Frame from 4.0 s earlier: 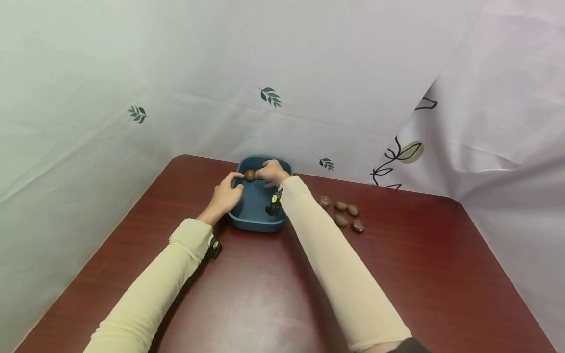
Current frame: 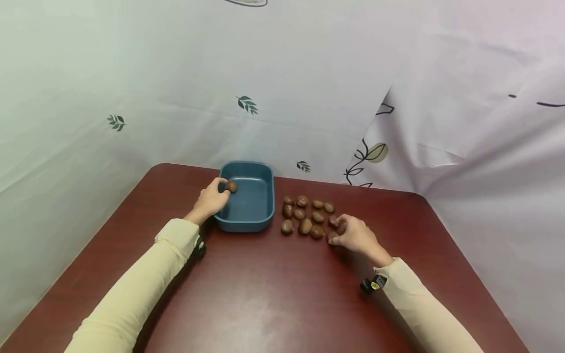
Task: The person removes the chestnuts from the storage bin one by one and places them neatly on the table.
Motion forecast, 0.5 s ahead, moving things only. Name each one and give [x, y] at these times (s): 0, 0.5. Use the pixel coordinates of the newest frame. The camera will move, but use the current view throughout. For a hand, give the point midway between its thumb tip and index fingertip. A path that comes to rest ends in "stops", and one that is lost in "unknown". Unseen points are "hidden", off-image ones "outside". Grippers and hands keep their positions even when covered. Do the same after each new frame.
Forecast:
right hand: [329, 233] [283, 188]

